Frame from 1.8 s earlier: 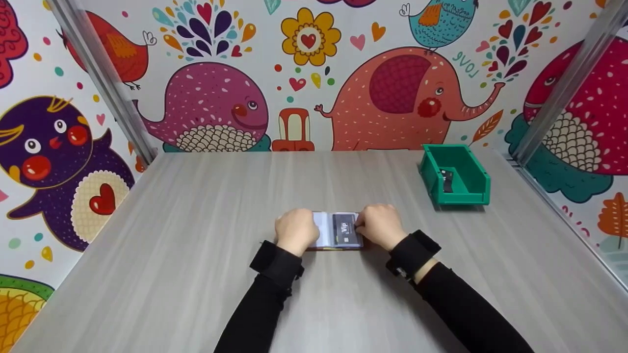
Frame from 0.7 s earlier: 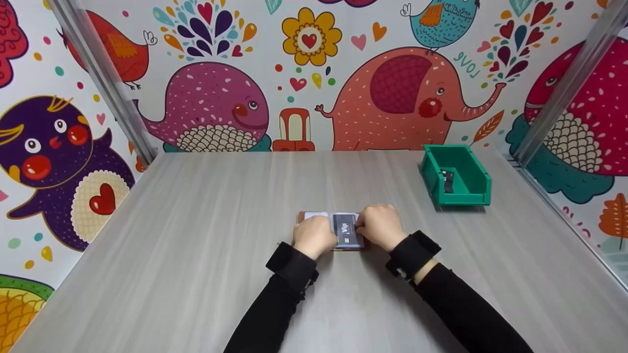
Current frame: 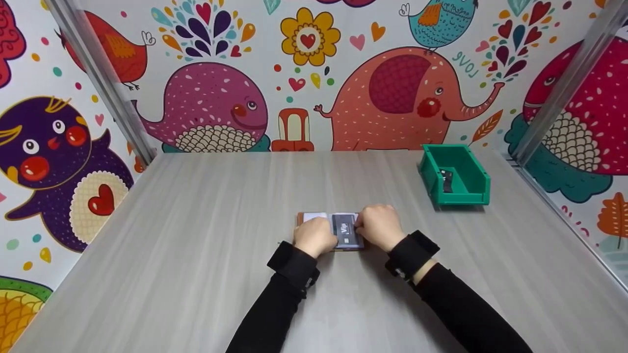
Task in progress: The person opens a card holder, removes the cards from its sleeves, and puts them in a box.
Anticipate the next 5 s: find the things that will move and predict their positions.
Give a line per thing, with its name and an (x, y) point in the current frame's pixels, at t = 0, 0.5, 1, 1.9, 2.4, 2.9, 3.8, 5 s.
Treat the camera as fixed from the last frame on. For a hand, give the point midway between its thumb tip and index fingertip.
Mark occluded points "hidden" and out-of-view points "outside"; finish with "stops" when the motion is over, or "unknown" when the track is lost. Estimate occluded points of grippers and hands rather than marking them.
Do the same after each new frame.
black VIP card: (344, 229) (344, 230) (344, 230) (344, 229) (340, 228) (333, 228) (326, 225) (330, 216)
left hand: (330, 241) (331, 240) (330, 241) (330, 241) (326, 242) (320, 241) (314, 238) (314, 232)

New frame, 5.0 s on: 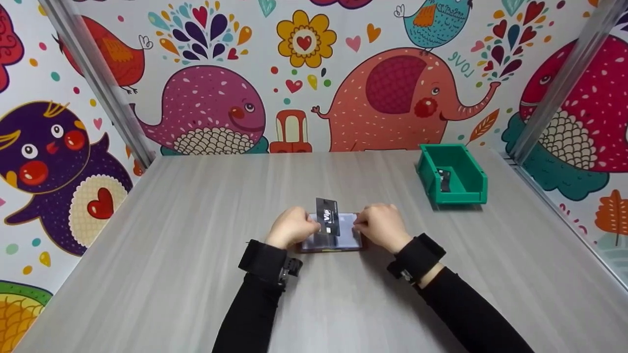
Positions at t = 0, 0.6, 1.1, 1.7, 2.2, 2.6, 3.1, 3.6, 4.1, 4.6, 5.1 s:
black VIP card: (328, 217) (331, 211) (334, 209) (338, 211) (339, 211) (338, 211) (341, 208) (361, 201) (388, 195) (417, 185) (444, 179)
right hand: (354, 230) (354, 221) (350, 224) (348, 227) (349, 227) (350, 228) (355, 225) (374, 218) (402, 213) (427, 203) (454, 195)

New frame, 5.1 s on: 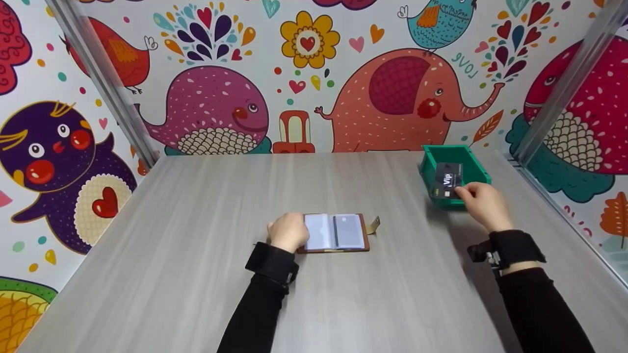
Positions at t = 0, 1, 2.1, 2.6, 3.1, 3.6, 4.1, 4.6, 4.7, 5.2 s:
black VIP card: (447, 180) (466, 169) (453, 185) stops
right hand: (457, 196) (478, 183) (470, 183) (461, 179) (446, 180) (420, 185) (396, 197) (375, 210) (372, 212) (360, 220)

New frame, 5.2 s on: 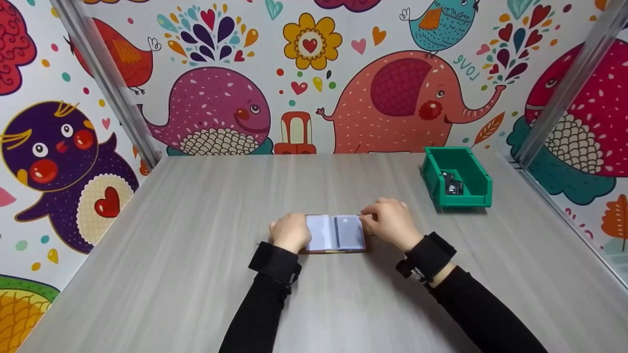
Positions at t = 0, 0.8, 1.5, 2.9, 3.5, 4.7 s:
left hand: (303, 235) (303, 236) (303, 236) (303, 236) (303, 235) (332, 234)
right hand: (361, 221) (354, 227) (353, 230) (352, 234) (348, 238) (348, 239)

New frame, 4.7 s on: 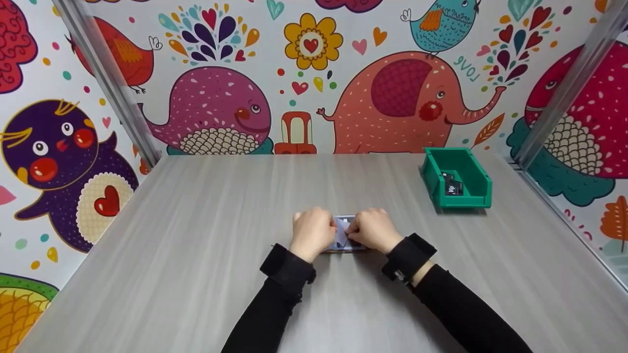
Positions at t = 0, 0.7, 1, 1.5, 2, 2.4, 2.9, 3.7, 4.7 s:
left hand: (332, 234) (336, 243) (336, 245) (341, 250) (341, 250) (339, 248) (336, 246) (335, 242) (325, 236)

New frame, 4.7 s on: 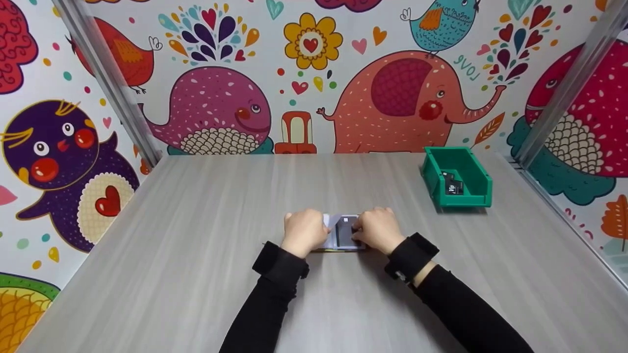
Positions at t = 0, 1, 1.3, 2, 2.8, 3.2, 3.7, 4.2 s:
left hand: (325, 235) (306, 239) stops

